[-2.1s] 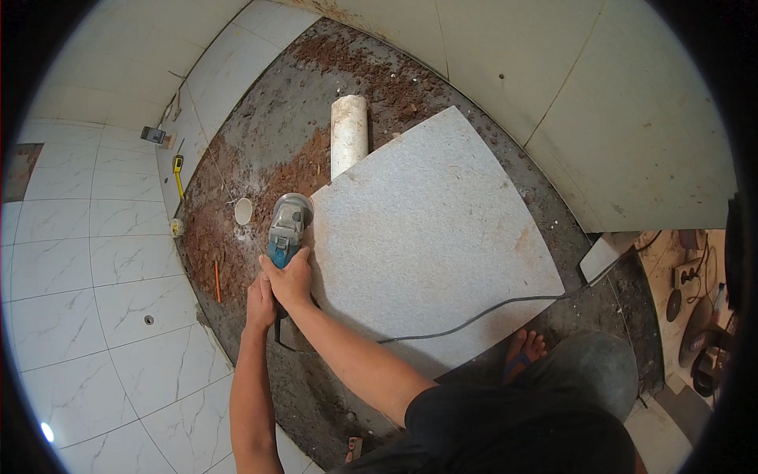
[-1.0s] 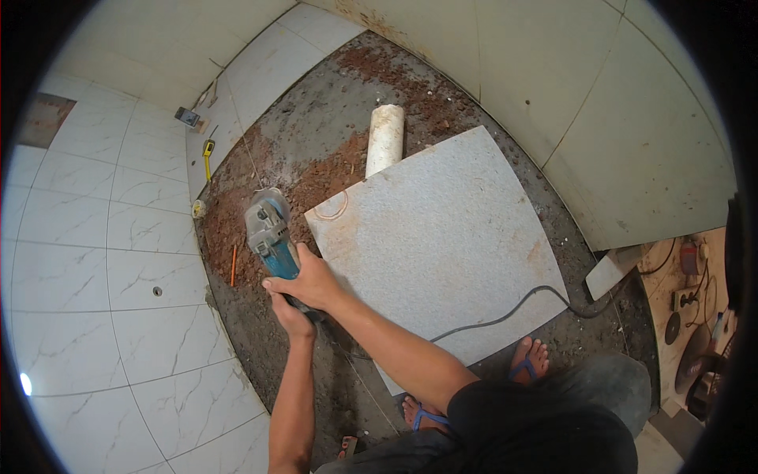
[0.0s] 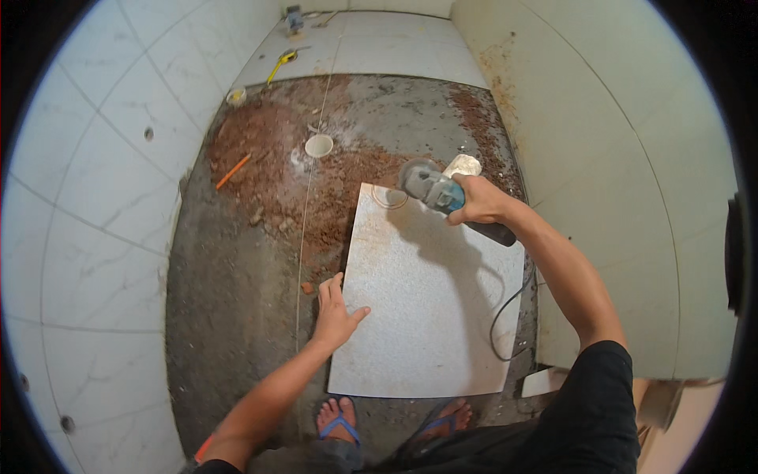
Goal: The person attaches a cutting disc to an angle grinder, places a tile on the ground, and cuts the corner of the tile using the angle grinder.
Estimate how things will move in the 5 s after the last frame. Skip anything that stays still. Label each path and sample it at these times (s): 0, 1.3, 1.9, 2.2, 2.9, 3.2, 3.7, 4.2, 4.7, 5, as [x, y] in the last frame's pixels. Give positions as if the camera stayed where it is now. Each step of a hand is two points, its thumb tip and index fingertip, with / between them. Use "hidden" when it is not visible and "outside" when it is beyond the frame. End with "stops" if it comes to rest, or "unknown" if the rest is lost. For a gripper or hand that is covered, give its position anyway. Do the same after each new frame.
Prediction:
teal and grey angle grinder: [448, 198] [420, 185] stops
left hand: [364, 308]/[338, 273] [368, 324]/[341, 293] stops
right hand: [453, 223]/[452, 195] [443, 198]/[431, 174] stops

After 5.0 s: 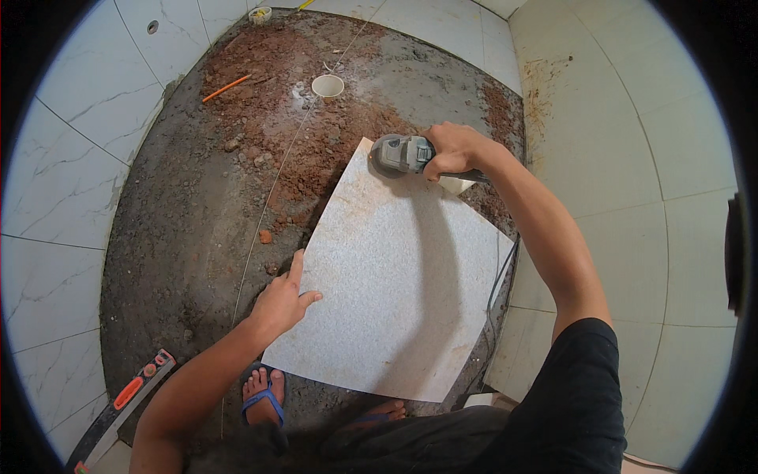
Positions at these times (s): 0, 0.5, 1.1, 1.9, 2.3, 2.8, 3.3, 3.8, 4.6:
teal and grey angle grinder: [419, 155] [420, 155] [421, 156] [423, 156] [424, 156] [429, 157] [456, 167] [379, 179] [368, 177]
left hand: [315, 297]/[296, 252] [317, 296]/[297, 251] [317, 296]/[297, 251] [316, 296]/[297, 251] [318, 297]/[297, 250] [317, 297]/[297, 253] [320, 292]/[300, 247] [308, 288]/[291, 238] [306, 288]/[292, 230]
right hand: [441, 178]/[438, 159] [438, 178]/[439, 161] [437, 176]/[440, 161] [437, 176]/[439, 164] [433, 173]/[439, 164] [428, 169]/[429, 162] [448, 178]/[445, 170] [353, 209]/[378, 186] [349, 211]/[379, 196]

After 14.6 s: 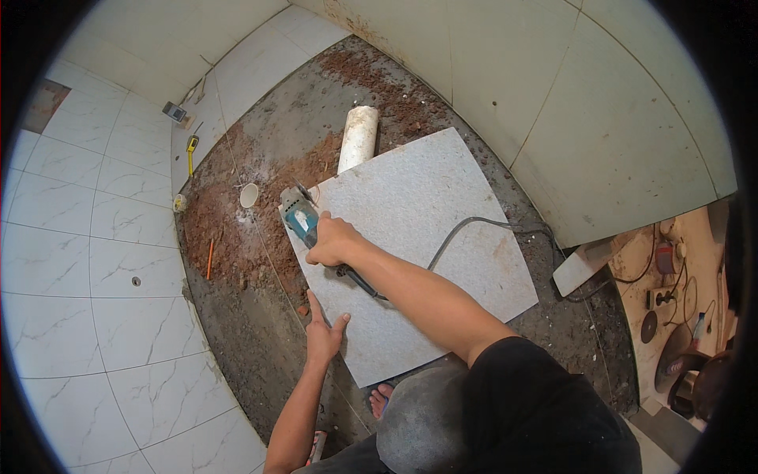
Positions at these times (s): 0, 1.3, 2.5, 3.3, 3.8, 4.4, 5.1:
right hand: [315, 262]/[330, 226] [314, 263]/[329, 227] [314, 247]/[326, 216] stops

